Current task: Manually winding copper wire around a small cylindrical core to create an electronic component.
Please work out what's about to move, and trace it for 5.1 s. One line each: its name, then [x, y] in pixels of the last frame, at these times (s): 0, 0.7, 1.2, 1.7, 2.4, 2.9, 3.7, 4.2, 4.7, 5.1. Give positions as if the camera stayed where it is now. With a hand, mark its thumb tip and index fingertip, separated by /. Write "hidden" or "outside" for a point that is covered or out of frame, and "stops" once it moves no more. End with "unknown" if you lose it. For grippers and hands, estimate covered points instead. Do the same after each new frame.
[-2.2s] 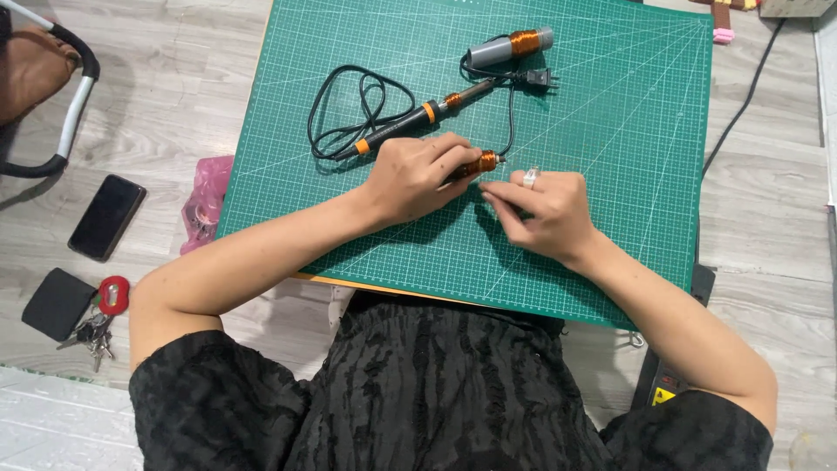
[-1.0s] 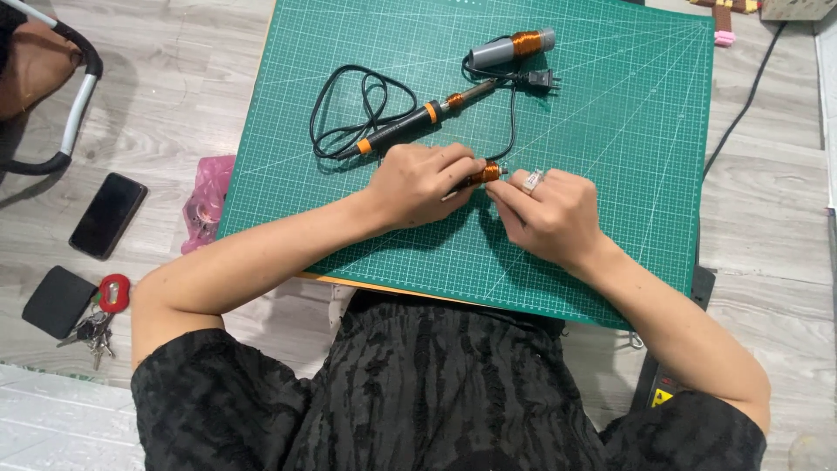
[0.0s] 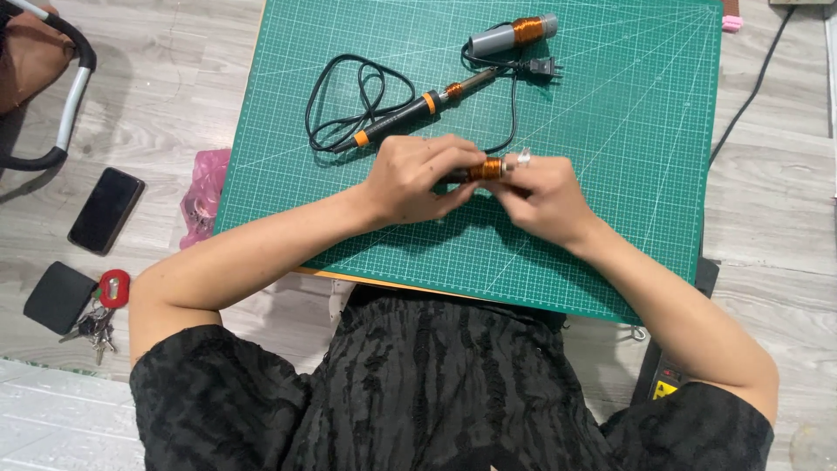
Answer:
dark cylindrical core with copper winding: [471, 171] [467, 163] [459, 152] [458, 152] [465, 191] [472, 196] [457, 145] [471, 188] [479, 204] [469, 195]
small loose bundle of copper wire: hidden hidden hidden hidden hidden hidden [505, 198] [534, 193] [536, 181] hidden
left hand: [478, 176]/[479, 162] [471, 169]/[470, 152] [469, 161]/[469, 142] [465, 157]/[467, 155] [473, 198]/[471, 180] [481, 200]/[486, 179] [466, 150]/[467, 127] [477, 192]/[479, 179] [485, 210]/[485, 196] [476, 201]/[475, 184]
right hand: [487, 178]/[480, 187] [500, 180]/[503, 191] [509, 179]/[511, 195] [510, 180]/[509, 196] [502, 175]/[501, 178] [494, 163]/[489, 173] [488, 181]/[488, 196] [505, 173]/[501, 185] [506, 155]/[504, 169] [513, 150]/[512, 161]

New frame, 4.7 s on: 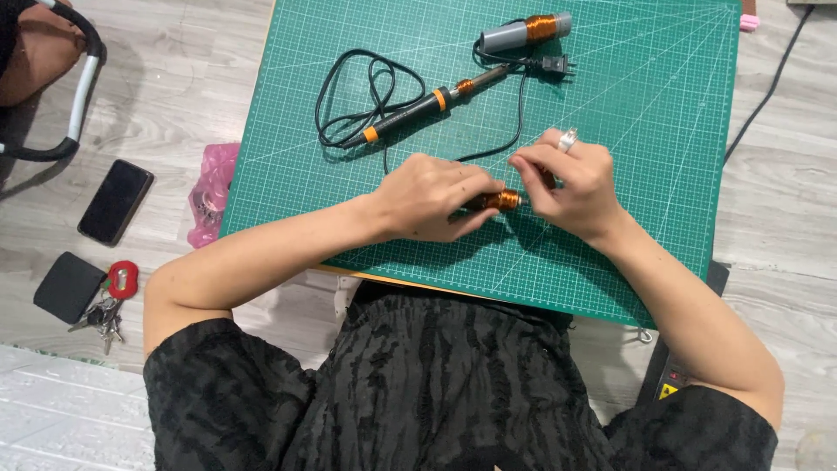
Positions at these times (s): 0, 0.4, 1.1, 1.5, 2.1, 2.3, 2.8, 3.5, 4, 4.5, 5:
dark cylindrical core with copper winding: [488, 200] [478, 191] [480, 183] [467, 145] [471, 180] [474, 188] [478, 189] [475, 187] [478, 160] [483, 201] [482, 170]
small loose bundle of copper wire: [547, 178] hidden hidden hidden hidden hidden hidden hidden hidden [528, 177] [536, 168]
left hand: [494, 207]/[494, 192] [485, 197]/[484, 180] [488, 189]/[498, 173] [478, 147]/[481, 126] [483, 187]/[482, 170] [480, 196]/[480, 178] [486, 197]/[481, 181] [480, 196]/[492, 174] [482, 175]/[486, 150] [486, 203]/[492, 189] [485, 176]/[500, 158]
right hand: [517, 151]/[515, 165] [524, 146]/[522, 157] [503, 165]/[493, 174] [499, 173]/[492, 181] [498, 175]/[501, 178] [498, 167]/[499, 173] [513, 153]/[513, 161] [501, 161]/[495, 172] [499, 176]/[501, 185] [504, 172]/[497, 177] [511, 176]/[497, 168]

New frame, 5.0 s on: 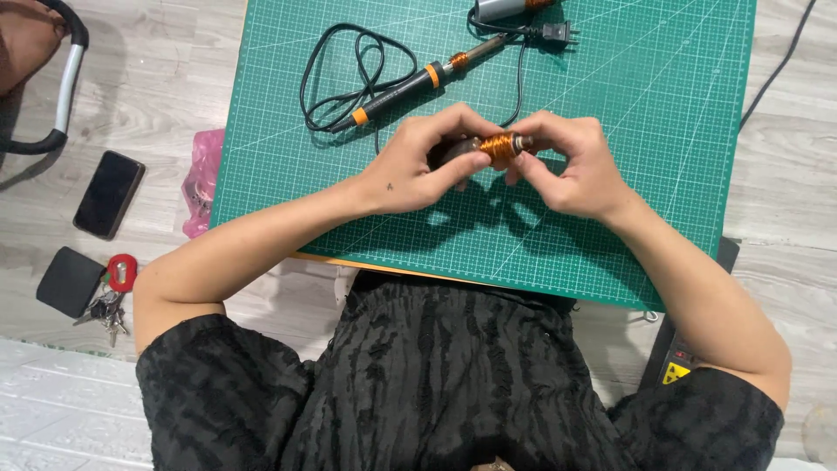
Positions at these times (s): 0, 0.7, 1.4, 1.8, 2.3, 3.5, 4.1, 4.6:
dark cylindrical core with copper winding: [483, 149] [479, 143] [478, 144] [466, 123] [455, 111] [476, 180] [435, 88] [444, 123]
small loose bundle of copper wire: [541, 146] [553, 133] [549, 109] [541, 163] [543, 148] [556, 120] [564, 139] [627, 59]
left hand: [485, 156]/[501, 135] [476, 139]/[501, 127] [475, 134]/[507, 122] [463, 116]/[490, 99] [451, 105]/[477, 89] [477, 179]/[502, 172] [423, 67]/[457, 60] [441, 111]/[475, 104]
right hand: [515, 154]/[499, 146] [519, 159]/[536, 138] [552, 120]/[558, 92] [547, 173]/[546, 150] [535, 154]/[528, 142] [543, 122]/[558, 114] [548, 150]/[557, 123] [629, 63]/[637, 62]

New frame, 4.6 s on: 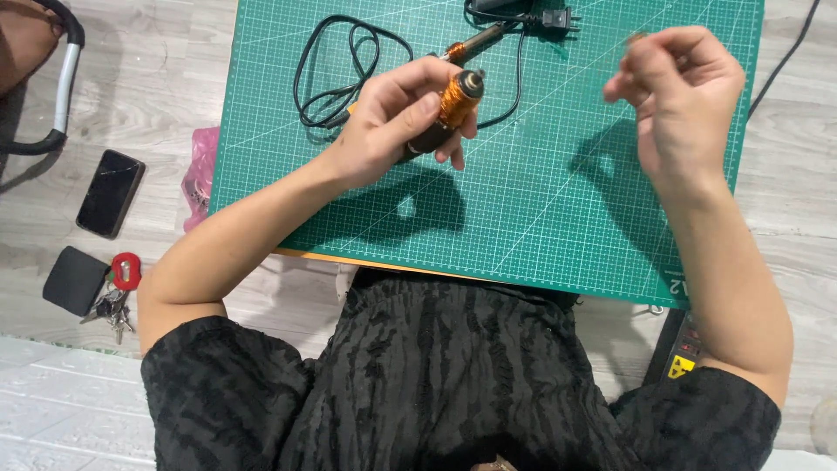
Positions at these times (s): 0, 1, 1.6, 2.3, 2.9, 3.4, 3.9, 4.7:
dark cylindrical core with copper winding: [443, 115] [474, 127] [475, 150] [472, 133] [479, 179] [470, 137] [476, 170] [469, 131]
small loose bundle of copper wire: [637, 44] hidden [612, 142] hidden hidden hidden [548, 170] hidden
left hand: [440, 103]/[475, 95] [479, 134]/[494, 103] [485, 156]/[489, 132] [484, 141]/[492, 115] [484, 184]/[492, 161] [478, 143]/[483, 120] [485, 177]/[488, 158] [481, 140]/[487, 116]
right hand: [638, 48]/[647, 48] [506, 137]/[495, 125] [522, 145]/[498, 146] [497, 157]/[488, 165] [517, 122]/[517, 135] [506, 152]/[501, 166] [513, 136]/[513, 153] [499, 147]/[498, 161]

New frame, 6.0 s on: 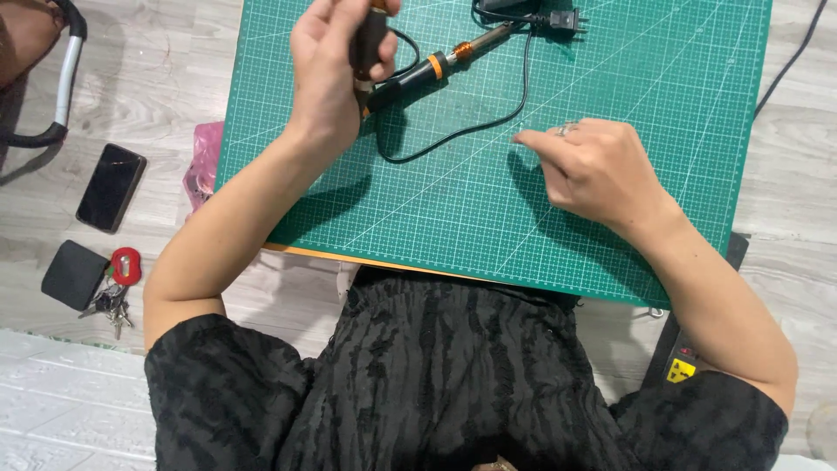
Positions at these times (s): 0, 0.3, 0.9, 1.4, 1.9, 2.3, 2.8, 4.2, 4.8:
dark cylindrical core with copper winding: [370, 39] [457, 103] [479, 149] [476, 132] [484, 175] [474, 140] [477, 154] [478, 158] [483, 174]
left hand: outside/[384, 5] [471, 118]/[470, 97] [493, 156]/[499, 133] [482, 137]/[488, 114] [491, 184]/[502, 145] [489, 147]/[491, 125] [483, 164]/[489, 139] [485, 165]/[490, 145] [486, 182]/[502, 164]
right hand: [550, 139]/[523, 135] [529, 197]/[479, 116] [520, 130]/[502, 124] [517, 154]/[499, 154] [519, 135]/[517, 138] [508, 157]/[496, 163] [504, 156]/[504, 164] [509, 152]/[505, 160] [514, 140]/[509, 147]

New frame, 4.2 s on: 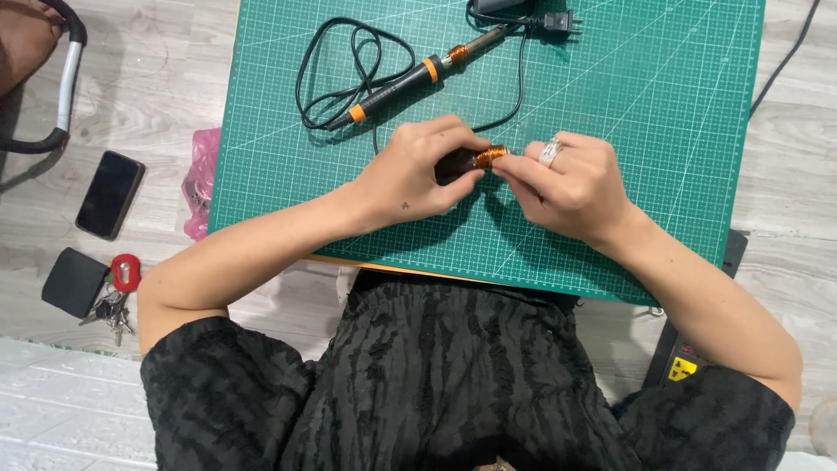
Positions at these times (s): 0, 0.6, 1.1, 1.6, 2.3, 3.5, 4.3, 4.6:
dark cylindrical core with copper winding: [473, 161] [478, 177] [466, 138] [473, 170] [469, 146] [477, 197] [472, 186] [475, 189]
left hand: [480, 168]/[485, 148] [482, 185]/[497, 167] [471, 147]/[481, 123] [474, 178]/[496, 141] [479, 155]/[487, 129] [473, 199]/[491, 205] [470, 189]/[479, 196] [471, 193]/[481, 198]
right hand: [503, 155]/[500, 163] [509, 143]/[504, 150] [501, 165]/[496, 164] [508, 147]/[494, 156] [502, 156]/[497, 183] [497, 196]/[490, 193] [516, 185]/[509, 164] [499, 183]/[505, 164]

